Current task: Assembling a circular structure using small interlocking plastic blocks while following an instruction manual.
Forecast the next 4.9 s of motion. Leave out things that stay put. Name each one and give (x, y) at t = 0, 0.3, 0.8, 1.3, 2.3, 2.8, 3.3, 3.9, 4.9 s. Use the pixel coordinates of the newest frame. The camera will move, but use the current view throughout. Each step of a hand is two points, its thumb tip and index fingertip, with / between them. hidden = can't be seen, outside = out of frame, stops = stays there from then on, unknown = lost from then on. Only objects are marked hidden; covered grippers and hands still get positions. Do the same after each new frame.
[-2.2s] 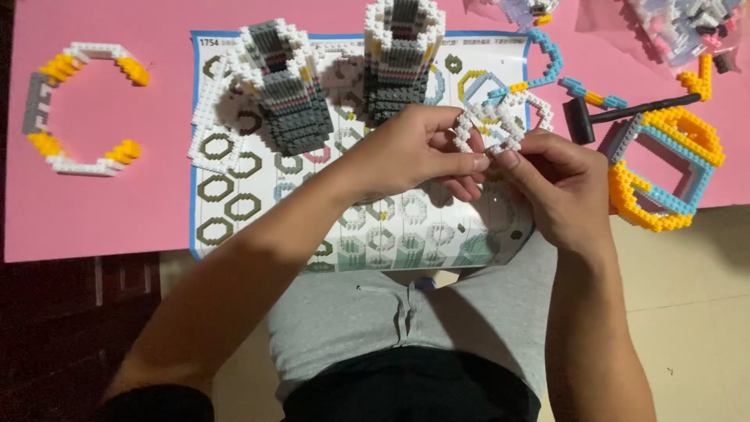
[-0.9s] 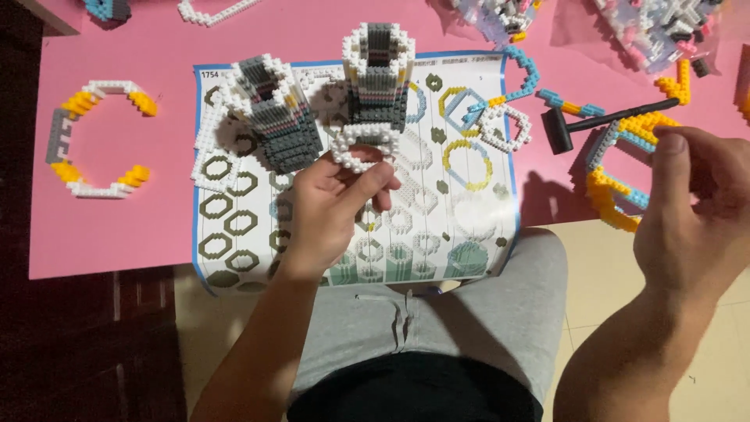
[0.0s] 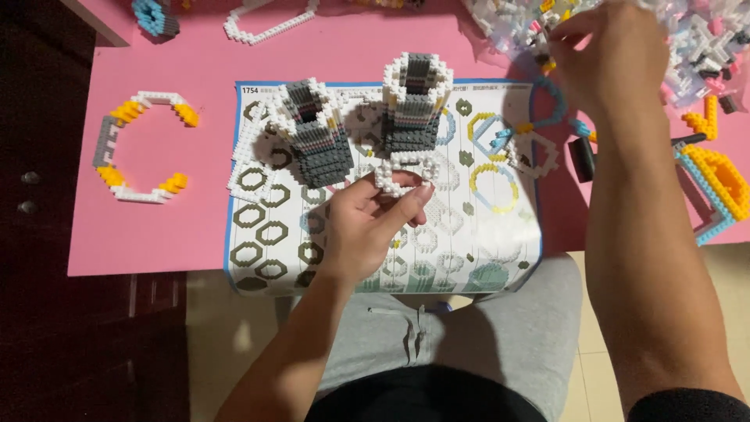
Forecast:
white block ring: (407, 173) (408, 177) (422, 184) (414, 168) (415, 163) (408, 161) (409, 162) (423, 170) (424, 174)
small white block: hidden hidden hidden (521, 124) (458, 172) (429, 178) (438, 168) (459, 149) (443, 154)
left hand: (423, 198)/(420, 191) (424, 201)/(423, 193) (432, 205)/(432, 193) (426, 188)/(431, 185) (428, 182)/(429, 182) (425, 181)/(425, 180) (422, 183)/(425, 183) (431, 198)/(434, 191) (437, 200)/(438, 196)
right hand: (561, 38)/(553, 35) (555, 55)/(544, 52) (552, 48)/(547, 60) (524, 133)/(527, 131) (458, 177)/(461, 161) (429, 193)/(427, 174) (450, 175)/(443, 171) (477, 158)/(457, 139) (445, 163)/(442, 164)

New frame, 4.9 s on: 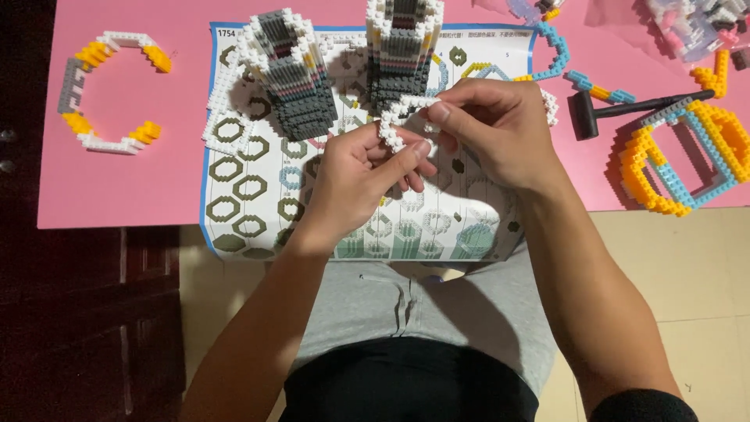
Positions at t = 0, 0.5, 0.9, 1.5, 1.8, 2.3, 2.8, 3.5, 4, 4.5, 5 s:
white block ring: (410, 124) (413, 124) (417, 147) (410, 161) (410, 162) (411, 162) (411, 163) (409, 162) stops
small white block: (431, 103) (442, 104) (440, 121) (426, 137) (427, 137) (424, 138) (426, 139) (424, 137) (424, 139) (426, 141) (428, 132)
left hand: (422, 152)/(425, 150) (423, 149)/(427, 146) (406, 133)/(421, 140) (412, 142)/(418, 153) (412, 140)/(417, 153) (412, 142)/(420, 154) (412, 143)/(420, 155) (406, 134)/(417, 151) (419, 150)/(419, 142) (417, 143)/(418, 138) (417, 143)/(417, 140)
right hand: (433, 113)/(430, 115) (454, 109)/(432, 108) (445, 125)/(431, 134) (437, 141)/(425, 153) (437, 143)/(426, 157) (436, 144)/(426, 158) (434, 144)/(428, 159) (434, 142)/(426, 159) (430, 141)/(421, 158) (431, 142)/(422, 162) (443, 128)/(424, 152)

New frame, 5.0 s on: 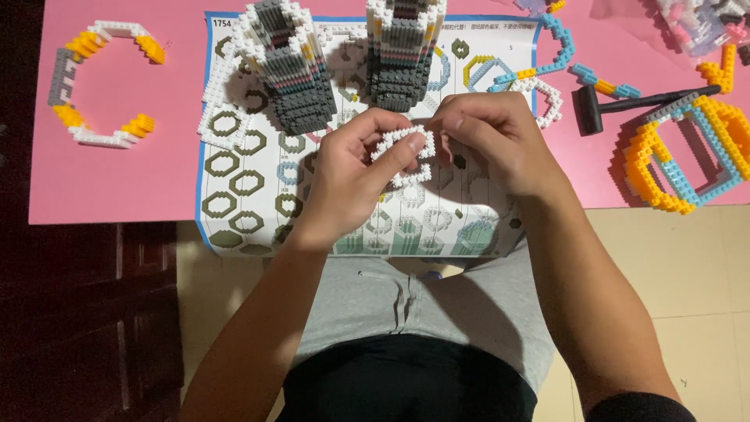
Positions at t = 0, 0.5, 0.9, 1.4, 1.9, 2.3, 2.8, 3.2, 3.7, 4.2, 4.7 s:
white block ring: (404, 156) (405, 156) (405, 156) (404, 156) (401, 147) (399, 142) (395, 137) (398, 137) (401, 142) (407, 146) (416, 145)
small white block: (429, 124) (428, 132) (427, 132) (426, 131) (427, 128) (422, 129) (415, 125) (410, 118) (416, 122) stops
left hand: (417, 136)/(418, 132) (420, 139)/(421, 132) (421, 140)/(424, 133) (421, 137)/(422, 131) (410, 130)/(412, 123) (404, 125)/(404, 117) (401, 122)/(405, 108) (401, 128)/(402, 116) (399, 123)/(405, 115) (406, 131)/(409, 121) (414, 135)/(420, 126)
right hand: (444, 121)/(425, 145) (439, 133)/(423, 148) (434, 138)/(427, 151) (430, 137)/(425, 152) (434, 132)/(423, 147) (424, 143)/(417, 147) (416, 138)/(412, 137) (407, 135)/(401, 132) (407, 141)/(408, 135) (410, 143)/(413, 139) (423, 124)/(420, 127)

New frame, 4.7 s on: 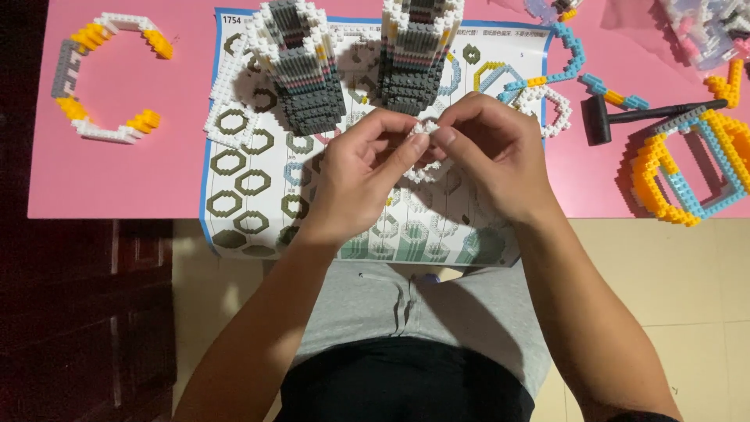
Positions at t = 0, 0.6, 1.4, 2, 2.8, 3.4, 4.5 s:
white block ring: (425, 150) (432, 148) (410, 151) (409, 153) (407, 160) (408, 157) (395, 149)
small white block: (431, 127) (478, 84) (438, 125) (439, 126) (487, 99) (481, 150) (437, 129)
left hand: (424, 140)/(430, 131) (424, 143)/(426, 125) (427, 145)/(427, 128) (425, 143)/(430, 129) (433, 155)/(438, 136) (431, 142)/(436, 134) (400, 137)/(408, 118)
right hand: (433, 129)/(430, 133) (480, 93)/(478, 99) (441, 135)/(438, 128) (442, 136)/(446, 133) (488, 111)/(489, 112) (488, 155)/(488, 148) (445, 134)/(440, 120)

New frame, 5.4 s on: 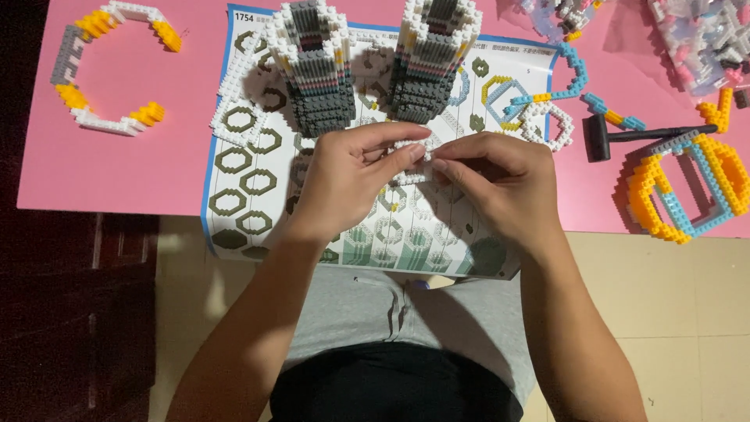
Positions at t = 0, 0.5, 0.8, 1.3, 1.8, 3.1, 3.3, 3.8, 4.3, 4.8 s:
white block ring: (408, 162) (408, 160) (409, 164) (409, 167) (395, 144) (405, 156) stops
left hand: (417, 149)/(427, 130) (418, 151)/(429, 131) (420, 151)/(428, 132) (417, 156)/(428, 136) (408, 142)/(410, 107) (417, 154)/(398, 120) (423, 160)/(407, 117) (414, 154)/(418, 129) (412, 149)/(416, 134) (416, 151)/(420, 139)
right hand: (439, 160)/(438, 153) (439, 160)/(439, 153) (438, 163)/(438, 159) (432, 167)/(435, 164) (523, 115)/(514, 117) (520, 111)/(511, 118) (517, 111)/(511, 118) (510, 115)/(504, 121) stops

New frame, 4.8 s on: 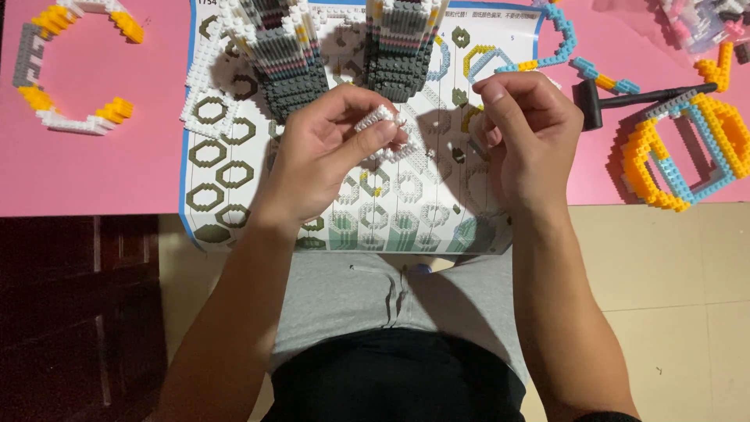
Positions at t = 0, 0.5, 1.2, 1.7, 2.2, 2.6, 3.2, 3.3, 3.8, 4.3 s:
white block ring: (384, 135) (385, 139) (386, 134) (383, 135) (381, 136) (392, 143) (387, 146) (387, 149) (382, 152) (383, 156)
left hand: (390, 130)/(394, 118) (393, 138)/(396, 119) (389, 129)/(386, 115) (388, 128)/(386, 109) (388, 131)/(392, 109) (395, 139)/(408, 102) (393, 135)/(409, 108) (395, 136)/(410, 112) (398, 139)/(409, 120) (398, 142)/(409, 125)

